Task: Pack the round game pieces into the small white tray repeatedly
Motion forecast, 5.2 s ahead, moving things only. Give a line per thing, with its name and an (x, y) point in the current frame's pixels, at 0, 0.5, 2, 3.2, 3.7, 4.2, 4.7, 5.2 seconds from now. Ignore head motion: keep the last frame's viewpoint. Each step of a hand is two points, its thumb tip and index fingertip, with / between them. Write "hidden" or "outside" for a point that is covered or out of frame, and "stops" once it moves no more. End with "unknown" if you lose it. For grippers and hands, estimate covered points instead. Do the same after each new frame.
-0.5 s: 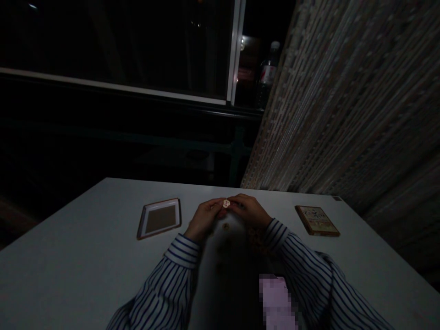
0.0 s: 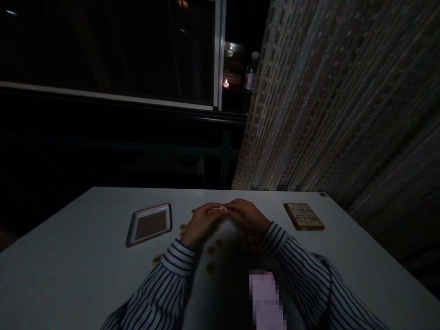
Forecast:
round wooden game piece with red character: (223, 210) (239, 217) (252, 214) (257, 213) (258, 217) hidden hidden hidden
left hand: (227, 210)/(225, 207) (241, 215)/(239, 213) (252, 211)/(254, 212) (242, 221)/(244, 218) (241, 223)/(242, 220) (241, 224)/(241, 222) stops
right hand: (227, 214)/(220, 208) (242, 220)/(234, 214) (254, 221)/(249, 211) (259, 216)/(256, 211) (259, 222)/(256, 217) (259, 223)/(258, 222) stops

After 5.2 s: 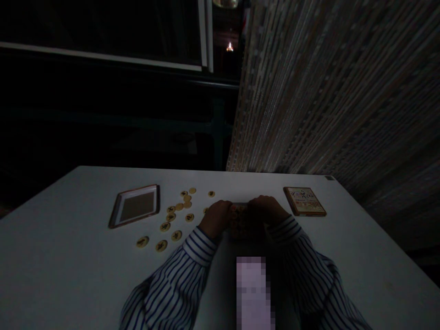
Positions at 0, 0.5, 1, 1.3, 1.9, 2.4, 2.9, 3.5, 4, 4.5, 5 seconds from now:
left hand: (232, 210)/(234, 208) (231, 210)/(234, 208) (231, 210)/(233, 208) (225, 204)/(229, 200) (211, 192)/(213, 184) (171, 190)/(174, 183) (161, 192)/(166, 187) (170, 195)/(175, 187) (169, 196)/(174, 188) (174, 193)/(179, 184) (182, 190)/(183, 184)
right hand: (252, 208)/(254, 209) (253, 209)/(254, 210) (252, 209)/(253, 210) (256, 201)/(254, 202) (259, 196)/(254, 192) (253, 199)/(248, 194) (223, 200)/(219, 197) (193, 194)/(189, 191) (190, 193)/(189, 193) (181, 187)/(183, 187) (181, 185)/(180, 186)

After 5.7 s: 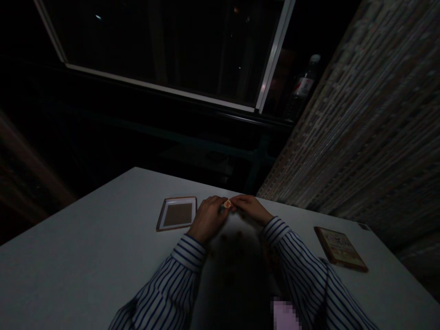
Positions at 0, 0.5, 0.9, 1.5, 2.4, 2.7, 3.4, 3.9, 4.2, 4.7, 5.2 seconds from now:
round wooden game piece with red character: (228, 204) (232, 205) (240, 207) (256, 218) (284, 224) stops
left hand: (228, 208)/(230, 202) (232, 209)/(235, 200) (239, 212)/(243, 203) (255, 223)/(257, 213) (284, 228)/(285, 220) (285, 230)/(285, 221) (287, 224)/(286, 222) (286, 221)/(283, 218) (286, 221)/(282, 217) stops
right hand: (233, 201)/(228, 203) (248, 205)/(243, 205) (261, 214)/(254, 215) (282, 222)/(273, 220) (290, 225)/(286, 222) stops

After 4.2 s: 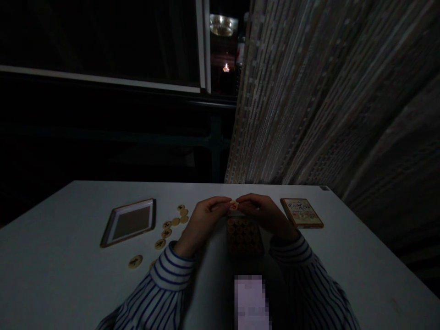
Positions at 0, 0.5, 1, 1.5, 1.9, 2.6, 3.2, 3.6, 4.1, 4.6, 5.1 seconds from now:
round wooden game piece with red character: (234, 205) (235, 207) (235, 206) (234, 207) (236, 207) (234, 207) (233, 207) (236, 208) (247, 206) (255, 213) hidden
left hand: (232, 204)/(233, 200) (233, 206)/(235, 204) (235, 206)/(235, 202) (238, 210)/(236, 205) (235, 206)/(235, 206) (234, 205)/(236, 205) (233, 204)/(234, 203) (235, 205)/(237, 205) (231, 211)/(232, 205) (226, 217)/(227, 208) (225, 218)/(227, 211)
right hand: (240, 207)/(235, 204) (240, 207)/(236, 205) (242, 206)/(236, 204) (240, 208)/(235, 207) (240, 208)/(235, 208) (237, 216)/(233, 206) (235, 214)/(232, 203) (237, 216)/(234, 205) (249, 211)/(246, 203) (254, 216)/(254, 214) (257, 219)/(255, 218)

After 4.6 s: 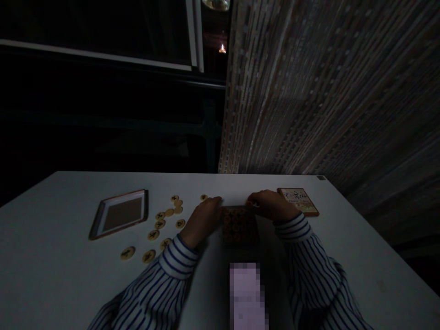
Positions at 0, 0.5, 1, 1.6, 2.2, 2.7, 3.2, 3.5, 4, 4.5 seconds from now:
left hand: (221, 208)/(222, 199) (220, 209)/(222, 201) (221, 211)/(222, 203) (221, 211)/(222, 208) stops

